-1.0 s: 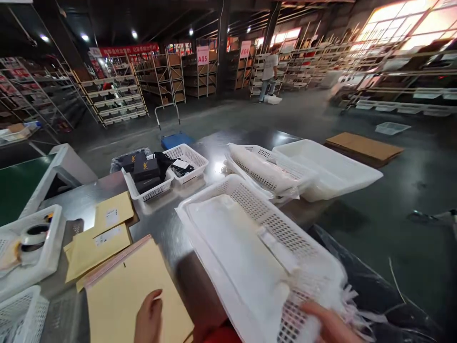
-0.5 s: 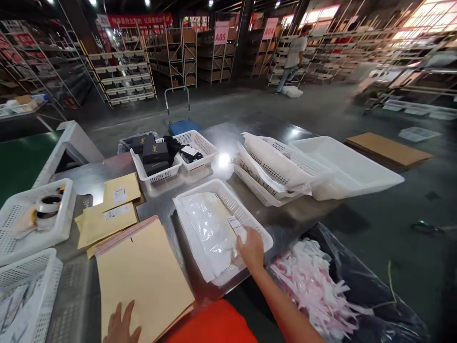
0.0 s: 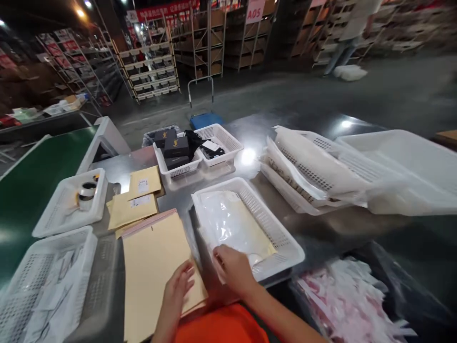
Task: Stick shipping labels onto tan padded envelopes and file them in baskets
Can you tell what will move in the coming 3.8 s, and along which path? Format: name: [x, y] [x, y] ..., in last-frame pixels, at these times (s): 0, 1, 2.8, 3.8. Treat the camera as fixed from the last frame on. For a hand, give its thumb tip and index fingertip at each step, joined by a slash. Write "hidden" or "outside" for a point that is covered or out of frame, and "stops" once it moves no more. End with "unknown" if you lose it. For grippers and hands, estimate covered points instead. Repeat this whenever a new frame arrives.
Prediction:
strip of shipping labels: [213, 279] outside outside outside
left hand: [182, 274]/[187, 268] outside outside outside

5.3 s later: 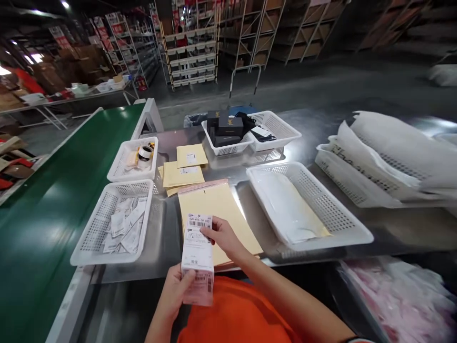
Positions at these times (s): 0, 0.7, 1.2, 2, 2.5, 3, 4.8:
strip of shipping labels: [198, 259] [197, 292] outside [177, 270] [179, 264] [181, 258] hidden
tan padded envelope: [216, 219] [216, 219] [216, 219] [216, 219] [248, 207] [289, 191] [301, 201]
white shipping label: hidden hidden [234, 202] [214, 242] [255, 222] [305, 197] [296, 209]
left hand: [195, 271]/[201, 268] [197, 271]/[206, 274] [154, 332]/[156, 334] [207, 267]/[212, 261] unknown
right hand: [200, 227]/[200, 227] [196, 273]/[186, 277] [244, 202]/[237, 203] [206, 233]/[205, 216] unknown

